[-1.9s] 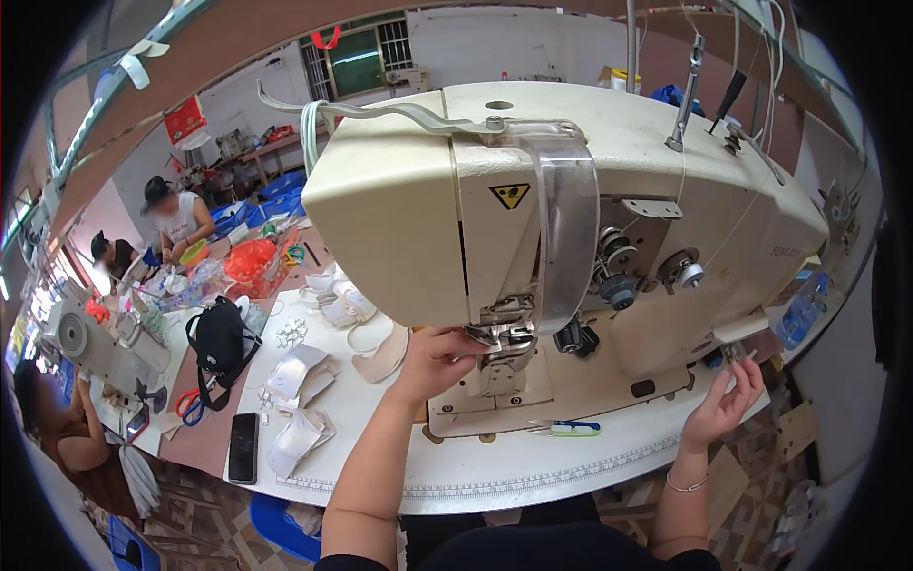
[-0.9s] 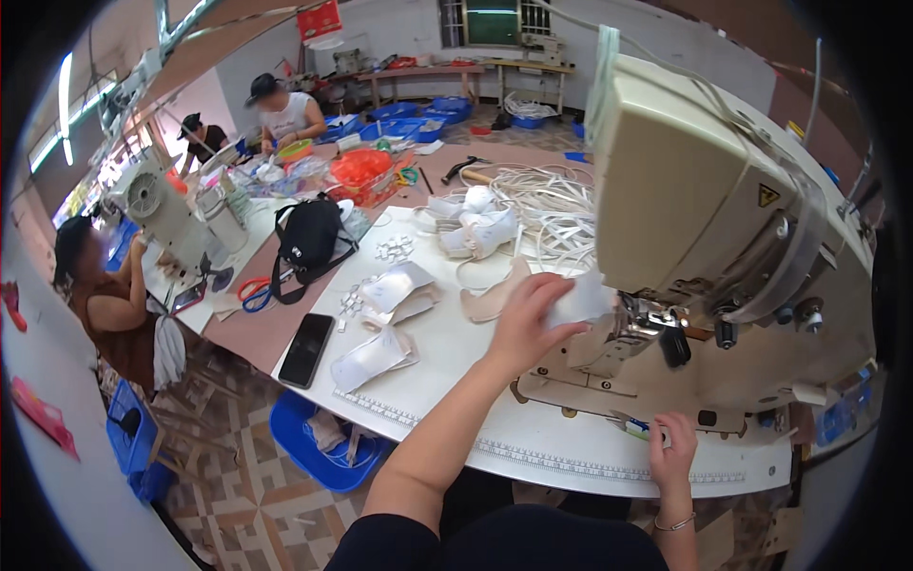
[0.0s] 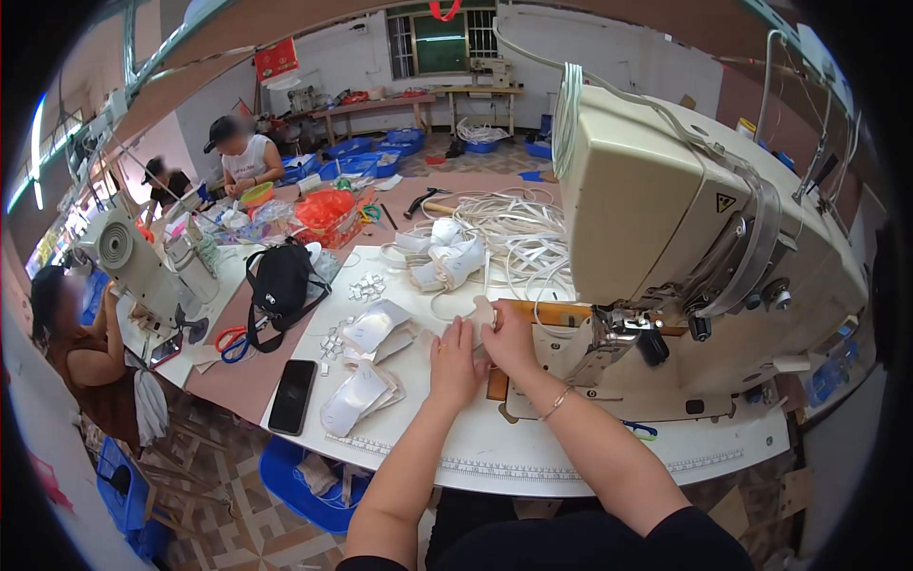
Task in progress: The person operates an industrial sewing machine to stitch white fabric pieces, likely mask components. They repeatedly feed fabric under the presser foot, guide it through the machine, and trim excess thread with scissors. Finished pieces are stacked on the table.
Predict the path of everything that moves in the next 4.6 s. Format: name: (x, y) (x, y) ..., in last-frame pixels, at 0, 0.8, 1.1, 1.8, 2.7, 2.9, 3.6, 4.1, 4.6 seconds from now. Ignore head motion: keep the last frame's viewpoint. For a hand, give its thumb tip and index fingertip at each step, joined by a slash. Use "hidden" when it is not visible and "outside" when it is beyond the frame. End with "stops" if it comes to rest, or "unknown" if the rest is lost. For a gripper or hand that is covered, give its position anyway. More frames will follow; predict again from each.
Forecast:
white fabric piece with beige lining: (475, 321) (566, 378) (580, 358) (588, 353) (577, 323) (576, 324) (588, 326) (586, 327) (571, 353)
left hand: (484, 359)/(469, 326) (556, 372)/(550, 365) (576, 335)/(573, 339) (570, 367)/(592, 357) (568, 322)/(574, 323) (566, 321)/(569, 324) (576, 348)/(591, 335) (576, 350)/(592, 337) (576, 334)/(573, 320)
right hand: (485, 326)/(492, 308) (583, 375)/(579, 379) (607, 357)/(595, 362) (607, 364)/(593, 371) (616, 372)/(600, 375) (620, 369)/(604, 373) (863, 331)/(858, 322) (860, 330)/(853, 322) (755, 377)/(776, 366)

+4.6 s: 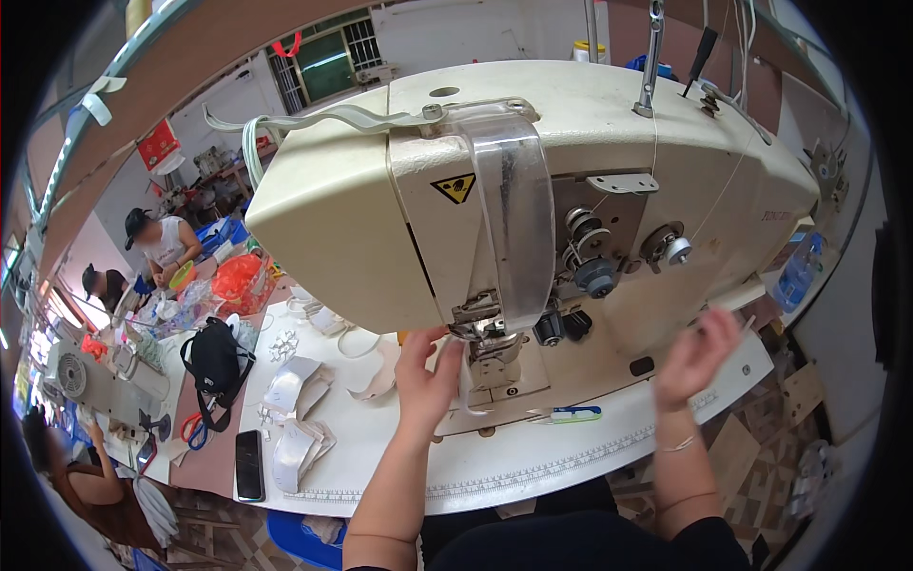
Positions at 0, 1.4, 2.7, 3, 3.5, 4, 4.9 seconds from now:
white fabric piece with beige lining: (461, 364) (490, 373) (483, 366) (483, 361) (476, 351) (472, 345) (466, 347)
left hand: (459, 345)/(453, 330) (472, 348)/(456, 330) (466, 344)/(449, 327) (479, 370)/(472, 361) (469, 362)/(472, 362) (471, 348)/(474, 350) (473, 349)/(471, 346)
right hand: (689, 328)/(712, 310) (507, 363)/(511, 366) (503, 370)/(505, 369) (507, 367)/(506, 369) (499, 361)/(497, 364) (540, 334)/(550, 321) (516, 353)/(508, 340)

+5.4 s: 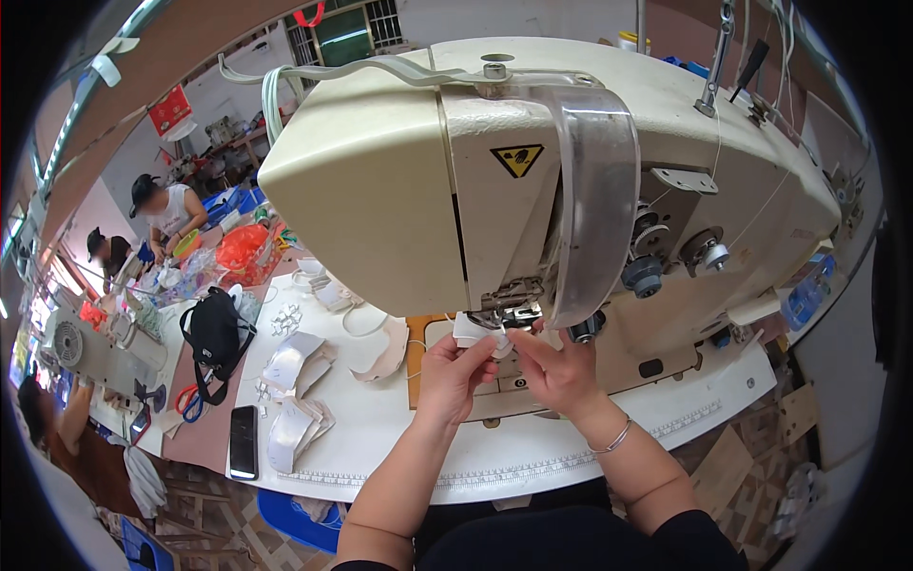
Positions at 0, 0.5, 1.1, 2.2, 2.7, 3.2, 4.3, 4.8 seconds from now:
white fabric piece with beige lining: (479, 335) (479, 328) (486, 330) (490, 354) (490, 340) (460, 325) (297, 361) (297, 361)
left hand: (489, 339)/(486, 334) (480, 324)/(480, 320) (464, 321)/(469, 310) (505, 388)/(507, 372) (470, 348)/(488, 339) (466, 329)/(465, 315) (371, 423)/(326, 390) (451, 447)/(450, 436)
right hand: (527, 352)/(515, 334) (527, 354)/(514, 335) (529, 352)/(517, 334) (516, 348)/(510, 359) (513, 352)/(502, 362) (523, 367)/(511, 375) (389, 396)/(381, 387) (479, 434)/(481, 383)

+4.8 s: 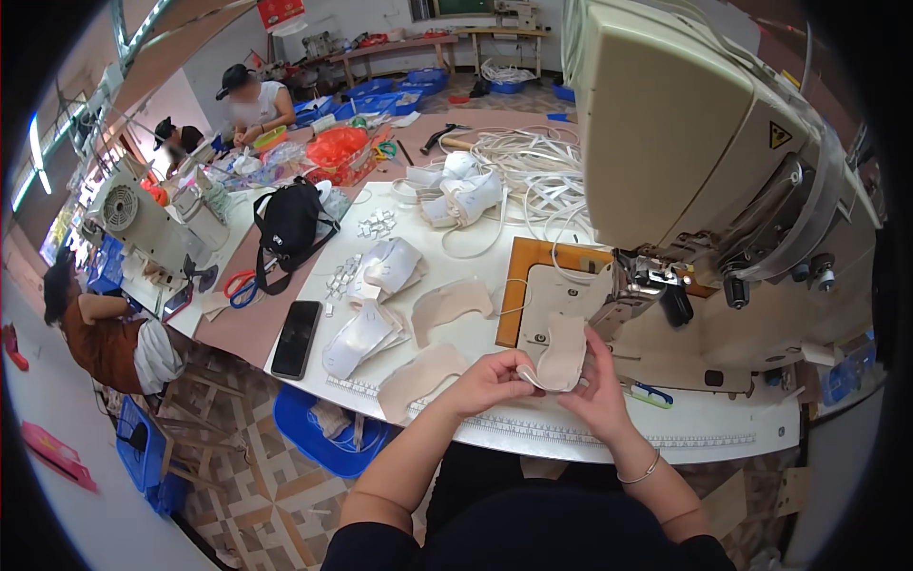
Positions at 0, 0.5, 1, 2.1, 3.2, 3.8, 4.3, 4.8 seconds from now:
white fabric piece with beige lining: (561, 354) (513, 382) (512, 379) (553, 389) (535, 376) (547, 368) (556, 361) (594, 359)
white fabric piece with beige lining: (417, 380) (414, 344) (366, 317) (364, 323) (364, 332) hidden hidden hidden
white fabric piece with beige lining: (449, 305) (449, 305) (449, 305) (449, 305) (438, 290) (345, 332) (354, 333) (354, 333)
left hand: (531, 392)/(533, 381) (414, 373)/(398, 347) (378, 318)/(362, 297) (373, 334)/(347, 313) (385, 368)/(338, 310) (336, 359)/(315, 346) (538, 417)/(547, 391) (544, 373)/(543, 357)
right hand: (564, 387)/(581, 336) (538, 402)/(530, 386) (529, 392)/(539, 354) (561, 380)/(551, 359) (446, 271)/(424, 260) (386, 349)/(360, 335) (617, 377)/(603, 361) (620, 358)/(603, 345)

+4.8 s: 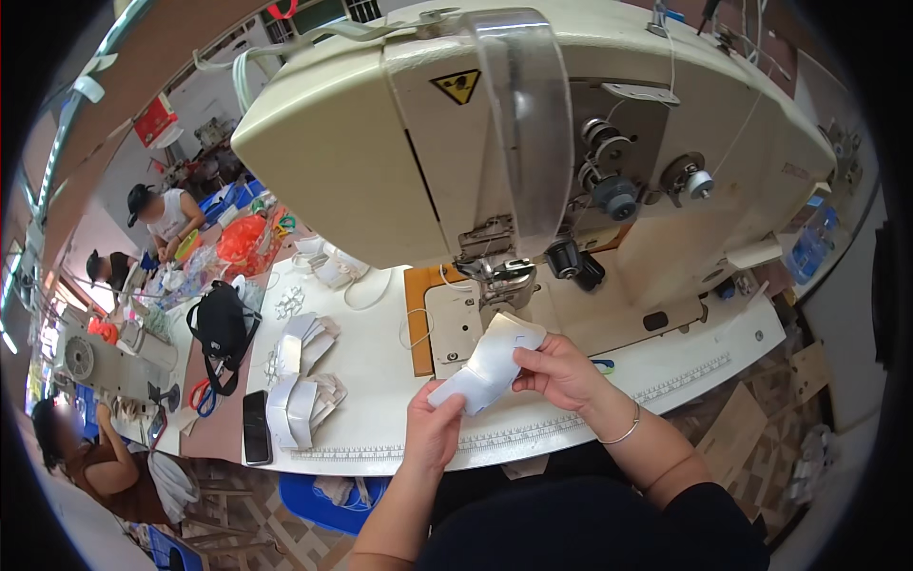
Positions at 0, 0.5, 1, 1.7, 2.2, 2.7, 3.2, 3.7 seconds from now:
white fabric piece with beige lining: (488, 365) (484, 368) (467, 393) (467, 393) (466, 409) (479, 450) (501, 386) (483, 311)
left hand: (458, 390)/(454, 376) (470, 406)/(464, 393) (464, 444)/(462, 435) (461, 446)/(466, 428) (469, 464)/(466, 450) (452, 455)/(448, 445) (459, 374)/(443, 350) (474, 286)/(478, 293)
right hand: (525, 351)/(506, 344) (523, 372)/(527, 337) (497, 435)/(488, 426) (495, 434)/(477, 420) (503, 405)/(483, 403) (516, 450)/(523, 437) (519, 379)/(517, 370) (513, 307)/(500, 319)

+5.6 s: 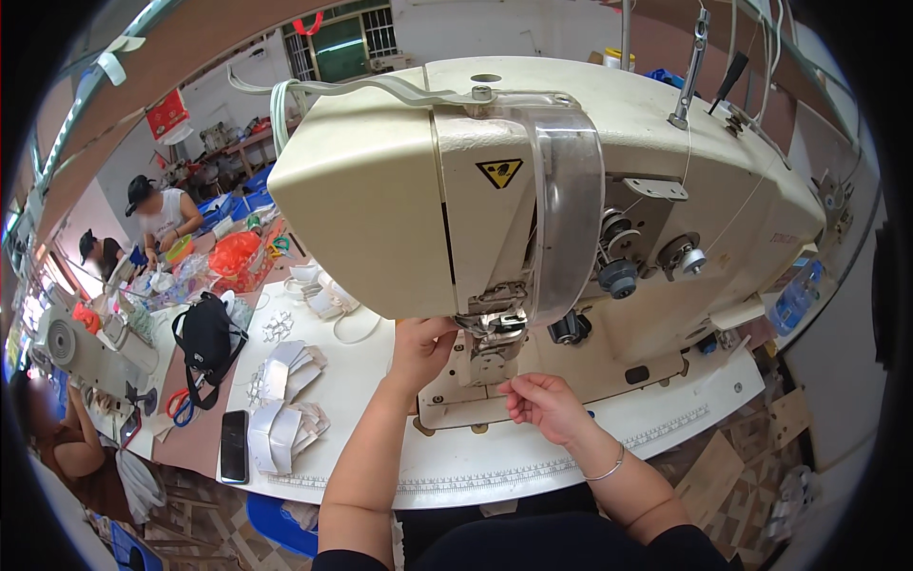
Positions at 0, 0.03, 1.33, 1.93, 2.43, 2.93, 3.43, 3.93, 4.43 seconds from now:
white fabric piece with beige lining: (461, 327) (460, 328) (453, 363) (457, 364) (493, 367) (484, 364) (482, 361) (482, 363) (479, 355)
left hand: (451, 326)/(459, 325) (451, 326)/(459, 326) (453, 332)/(462, 324) (456, 337)/(465, 329) (486, 372)/(486, 357) (477, 361)/(471, 342) (481, 362)/(463, 331) (469, 340)/(457, 324) (485, 375)/(475, 365)
right hand: (517, 380)/(502, 390) (517, 380)/(502, 390) (542, 346)/(530, 346) (520, 364)/(506, 365) (522, 367)/(519, 370) (506, 365)/(504, 374) (501, 366)/(498, 371) (501, 371)/(499, 370) (502, 362)/(498, 364)

